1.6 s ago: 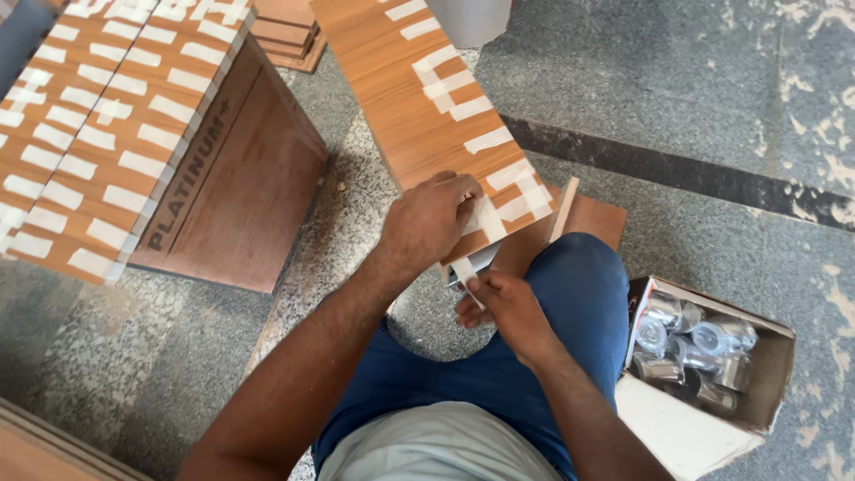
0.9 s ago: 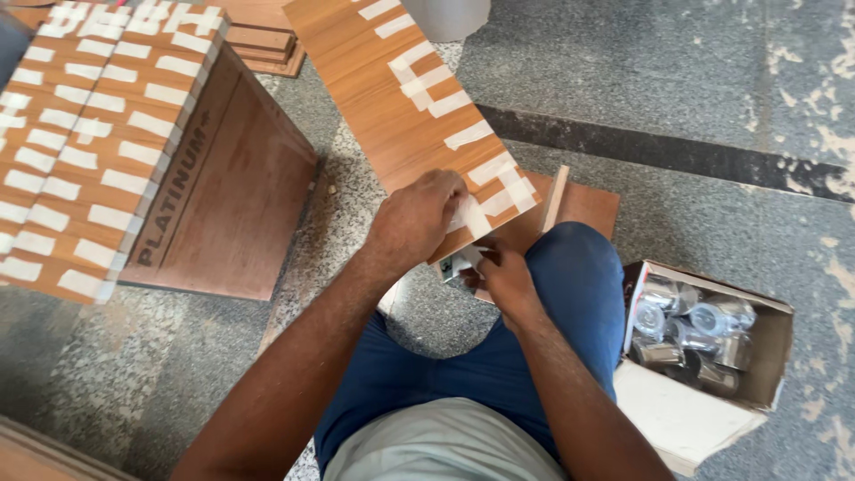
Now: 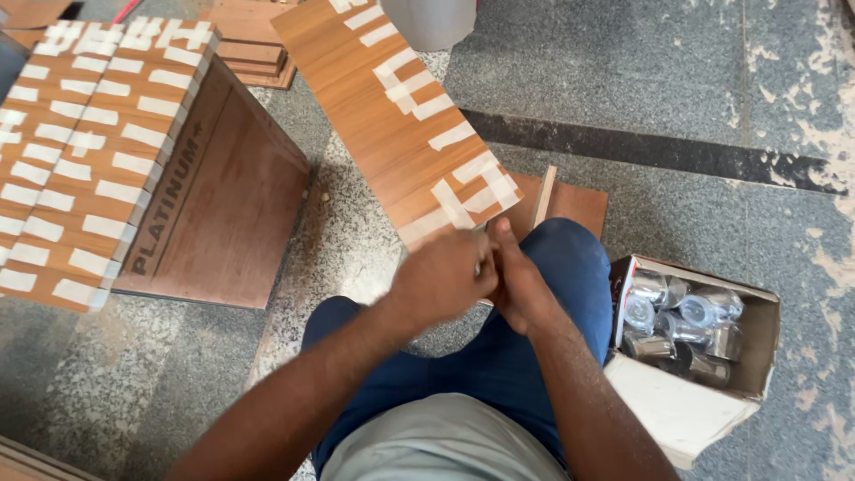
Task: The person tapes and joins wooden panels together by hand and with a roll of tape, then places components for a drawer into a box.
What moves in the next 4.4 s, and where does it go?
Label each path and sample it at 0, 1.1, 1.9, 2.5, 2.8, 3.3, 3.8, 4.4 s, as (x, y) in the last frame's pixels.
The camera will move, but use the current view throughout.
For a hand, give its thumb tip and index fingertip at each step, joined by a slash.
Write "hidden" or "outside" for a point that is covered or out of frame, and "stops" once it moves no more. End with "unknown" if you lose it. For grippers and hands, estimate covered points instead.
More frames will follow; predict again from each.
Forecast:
crumpled wad of masking tape: hidden (465, 269) (484, 277) (486, 281) (487, 284) (476, 265) (484, 276) (449, 304)
left hand: (492, 263)/(479, 261) (445, 182)/(443, 175) (451, 197)/(441, 190) (487, 270)/(474, 273) (433, 211)/(433, 204) (447, 215)/(443, 213) (455, 215)/(454, 198) (426, 228)/(430, 219)
right hand: (508, 229)/(469, 248) (480, 252)/(463, 238) (506, 221)/(464, 256) (484, 234)/(472, 256) (483, 249)/(469, 268) (487, 235)/(473, 235) (488, 254)/(480, 259) (436, 273)/(429, 282)

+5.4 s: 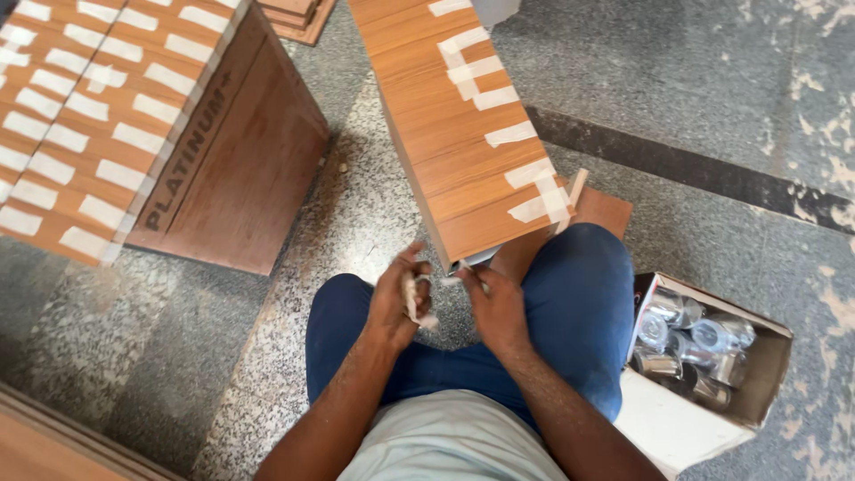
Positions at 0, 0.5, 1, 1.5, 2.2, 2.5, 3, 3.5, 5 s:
wood-grain drawer with taped front panel: (454, 107) (455, 76) outside outside (442, 92) (442, 99) (433, 60) (420, 68) (378, 113)
crumpled wad of masking tape: (549, 233) (594, 194) (567, 144) (549, 160) hidden hidden hidden hidden hidden
small ball of masking tape: (413, 298) (404, 194) (465, 20) (454, 73) (395, 101) (358, 209) (397, 209) (378, 201) hidden
left hand: (410, 262)/(424, 253) (433, 186)/(420, 175) (475, 44)/outside (478, 66)/(480, 55) (417, 92)/(420, 88) (395, 198)/(371, 186) (413, 166)/(400, 187) (396, 167)/(390, 184) (373, 178)/(374, 172)
right hand: (464, 273)/(465, 278) (617, 171)/(600, 159) (545, 130)/(560, 146) (536, 156)/(543, 153) (563, 170)/(555, 179) (513, 200)/(530, 222) (515, 154)/(515, 201) (508, 168)/(498, 212) (402, 199)/(408, 189)

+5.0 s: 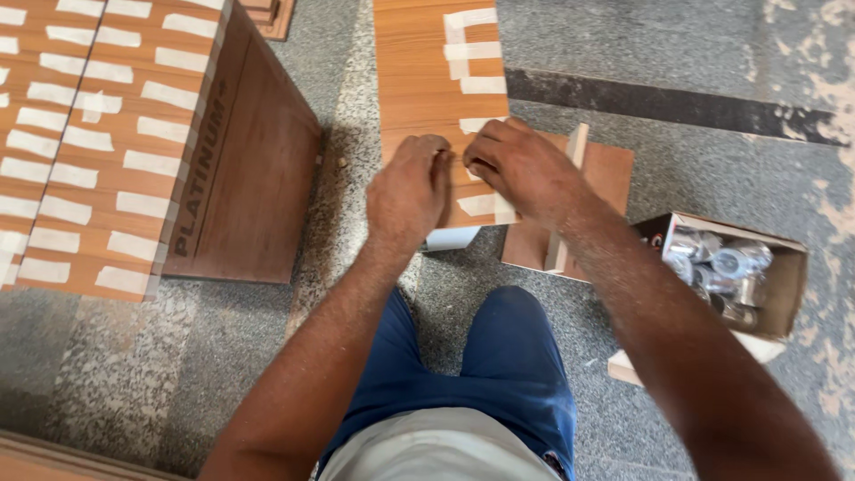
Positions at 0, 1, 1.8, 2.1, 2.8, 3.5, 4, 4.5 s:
wood-grain drawer with taped front panel: (441, 80) (445, 74) (466, 82) stops
crumpled wad of masking tape: hidden (568, 166) hidden hidden (555, 201) (553, 208) (530, 237) (517, 247)
left hand: (443, 153)/(441, 148) (443, 154)/(443, 143) (515, 174)/(514, 163) (514, 173)/(511, 162) (500, 180)/(509, 159) (504, 188)/(498, 168) (493, 186)/(491, 182) (466, 192)/(460, 192)
right hand: (471, 173)/(474, 161) (561, 128)/(544, 142) (511, 148)/(508, 143) (508, 150)/(490, 153) (549, 173)/(535, 172) (522, 205)/(531, 188) (514, 240)/(510, 226) (524, 258)/(511, 232)

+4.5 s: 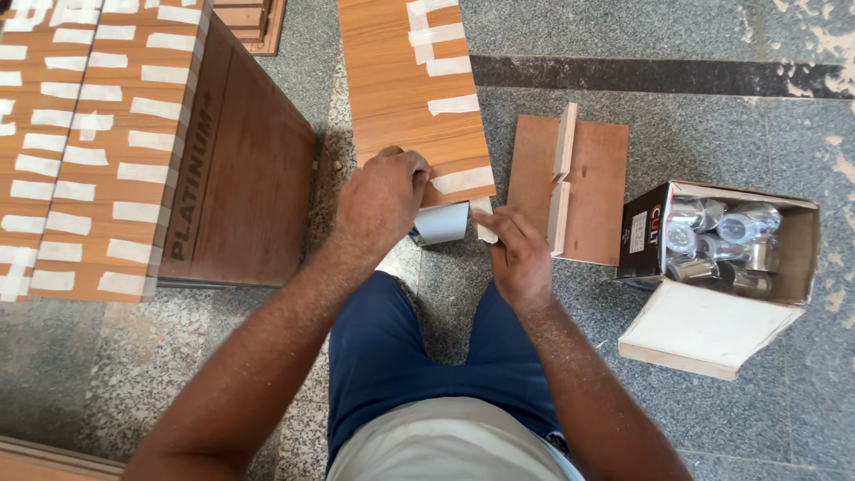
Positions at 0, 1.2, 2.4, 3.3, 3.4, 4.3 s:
crumpled wad of masking tape: (486, 230) (476, 190) (479, 215) (491, 122) (493, 108) (499, 136)
left hand: (425, 178)/(420, 178) (462, 177)/(444, 180) (422, 109)/(419, 110) (487, 65)/(480, 75) (458, 25)/(454, 34) (438, 95)/(437, 99)
right hand: (496, 241)/(478, 215) (456, 204)/(466, 160) (476, 186)/(463, 188) (476, 104)/(477, 95) (482, 100)/(477, 107) (485, 130)/(478, 118)

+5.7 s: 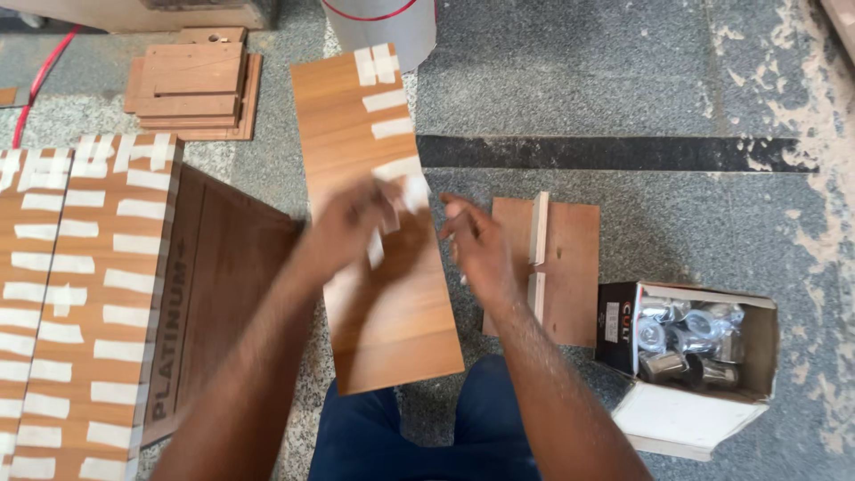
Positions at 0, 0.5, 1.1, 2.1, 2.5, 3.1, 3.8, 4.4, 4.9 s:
crumpled wad of masking tape: hidden (472, 226) hidden (453, 189) hidden hidden (455, 230) (464, 242) (463, 251)
left hand: (393, 205)/(405, 198) (370, 177)/(368, 170) (376, 192)/(372, 184) (358, 170)/(361, 171) (356, 167)/(359, 169) (353, 168)/(358, 170) (357, 169)/(361, 171) (365, 149)/(364, 143) (367, 173)/(375, 148)
right hand: (453, 214)/(446, 204) (475, 201)/(476, 178) (461, 201)/(446, 202) (448, 173)/(437, 194) (428, 196)/(414, 205) (437, 191)/(420, 211) (455, 179)/(425, 200) (437, 191)/(435, 228) (438, 186)/(425, 212)

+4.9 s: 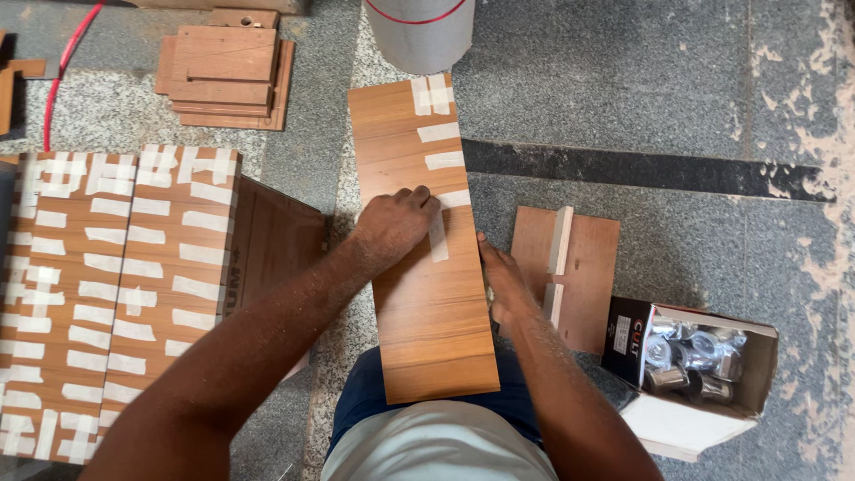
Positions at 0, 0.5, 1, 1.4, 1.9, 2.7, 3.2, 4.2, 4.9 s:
crumpled wad of masking tape: (501, 297) (500, 303) (498, 308) (499, 298) (516, 311) (498, 273) (523, 315) hidden (496, 193)
left hand: (418, 225)/(426, 202) (416, 215)/(421, 196) (428, 211)/(417, 207) (430, 211)/(420, 204) (415, 221)/(425, 200) (413, 222)/(425, 202) (412, 223)/(427, 203) (470, 160)/(456, 138) (406, 171)/(413, 173)
right hand: (480, 235)/(464, 250) (476, 232)/(465, 243) (478, 267)/(470, 274) (481, 258)/(477, 273) (494, 273)/(489, 274) (482, 269)/(483, 264) (524, 278)/(517, 292) (443, 192)/(455, 184) (481, 183)/(489, 195)

